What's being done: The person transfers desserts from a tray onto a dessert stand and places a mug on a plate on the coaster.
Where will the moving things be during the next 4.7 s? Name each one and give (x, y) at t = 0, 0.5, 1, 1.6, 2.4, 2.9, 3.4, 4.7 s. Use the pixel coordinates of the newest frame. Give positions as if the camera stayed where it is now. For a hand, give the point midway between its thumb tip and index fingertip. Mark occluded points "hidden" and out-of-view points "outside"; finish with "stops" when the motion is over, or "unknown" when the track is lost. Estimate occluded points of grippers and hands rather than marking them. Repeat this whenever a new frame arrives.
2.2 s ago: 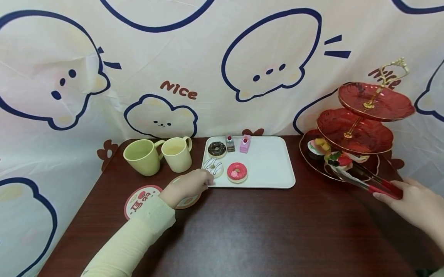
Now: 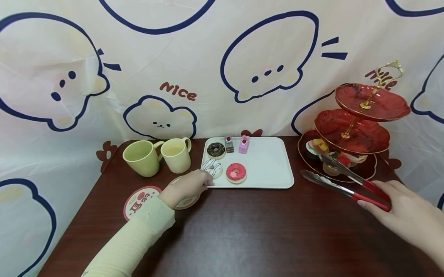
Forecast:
red-handled metal tongs: (354, 185) (314, 176) (279, 175) (268, 177) (265, 178) (270, 173) (288, 161) (367, 142)
pink frosted donut: (236, 172) (236, 172) (236, 172) (236, 172) (236, 171) (240, 165) (256, 148) (330, 124)
right hand: (362, 193) (319, 182) (287, 180) (274, 180) (270, 180) (277, 176) (297, 164) (377, 143)

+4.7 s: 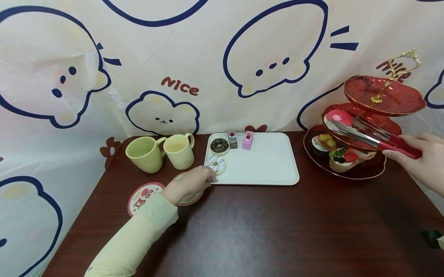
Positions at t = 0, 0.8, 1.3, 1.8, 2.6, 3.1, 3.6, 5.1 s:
red-handled metal tongs: (378, 138) (378, 139) (378, 140) (375, 141) (374, 142) (373, 140) (352, 142) (257, 170)

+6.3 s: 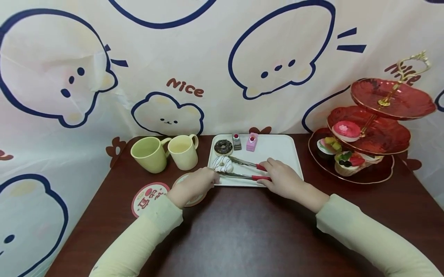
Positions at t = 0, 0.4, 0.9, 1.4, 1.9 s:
red-handled metal tongs: (250, 171) (261, 166) (279, 162) (297, 153) (322, 147)
white striped donut: (223, 165) (232, 158) (247, 151) (263, 140) (284, 131)
right hand: (254, 174) (267, 171) (286, 167) (305, 158) (331, 152)

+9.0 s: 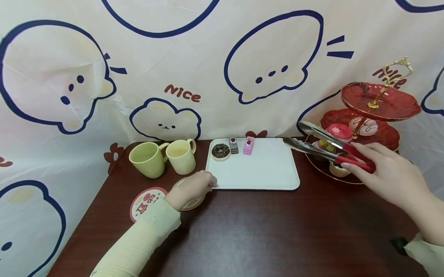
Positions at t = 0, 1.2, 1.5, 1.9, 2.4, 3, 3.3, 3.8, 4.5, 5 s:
red-handled metal tongs: (335, 150) (271, 152) (257, 156) (245, 157) (243, 157) (240, 157) (238, 158) (241, 162) (240, 164) (244, 162)
right hand: (346, 158) (277, 156) (261, 159) (251, 159) (248, 160) (245, 159) (242, 161) (245, 166) (243, 167) (249, 165)

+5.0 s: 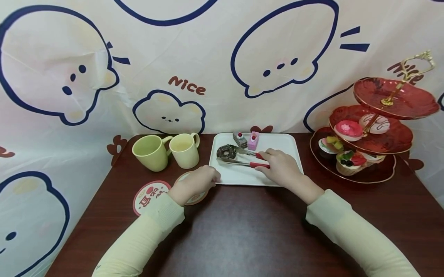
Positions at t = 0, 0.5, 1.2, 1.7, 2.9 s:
red-handled metal tongs: (249, 158) (261, 161) (295, 157) (334, 151) hidden
chocolate sprinkled donut: (226, 153) (237, 156) (265, 147) (299, 137) hidden
right hand: (254, 161) (267, 165) (304, 161) (347, 160) unknown

